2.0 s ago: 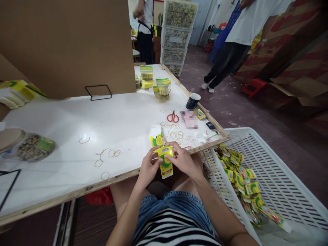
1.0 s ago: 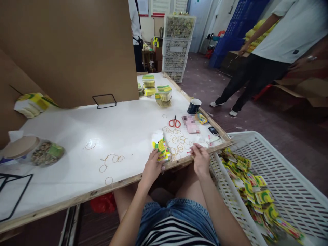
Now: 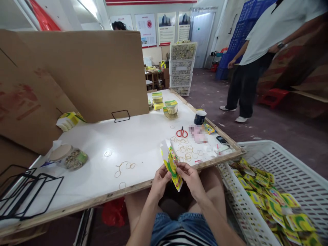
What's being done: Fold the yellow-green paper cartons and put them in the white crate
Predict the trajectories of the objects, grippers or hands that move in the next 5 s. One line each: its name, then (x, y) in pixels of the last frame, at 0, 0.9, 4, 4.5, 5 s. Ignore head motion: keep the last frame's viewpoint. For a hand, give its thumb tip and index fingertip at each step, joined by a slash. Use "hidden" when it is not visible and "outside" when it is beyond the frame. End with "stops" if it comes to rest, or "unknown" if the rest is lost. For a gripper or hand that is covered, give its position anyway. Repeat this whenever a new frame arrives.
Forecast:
yellow-green paper carton: (172, 167) (183, 188) hidden hidden hidden
left hand: (171, 173)/(174, 164) (182, 191)/(175, 168) (160, 172)/(157, 165) (151, 170)/(150, 164) (149, 167)/(150, 163)
right hand: (176, 169)/(175, 165) (186, 183)/(185, 166) unknown

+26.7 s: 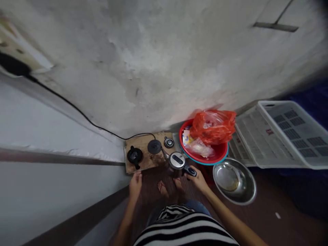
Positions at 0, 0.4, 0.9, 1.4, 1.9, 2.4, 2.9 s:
steel electric kettle with black handle: (177, 163) (199, 170) (201, 172) (185, 169) (182, 172) (183, 169) (179, 172)
small round teapot lid: (169, 142) (171, 140) (166, 140) (135, 154) stops
left hand: (141, 174)/(143, 173) (174, 144)/(173, 139) (170, 145)/(168, 137) (141, 155)/(134, 156) (141, 156)/(135, 159) (141, 156)/(135, 159) (142, 154)/(134, 149)
right hand: (185, 175)/(186, 175) (205, 185)/(206, 185) (208, 185)/(208, 186) (195, 181)/(196, 180) (194, 183)/(195, 182) (194, 180)/(194, 179) (191, 182)/(192, 181)

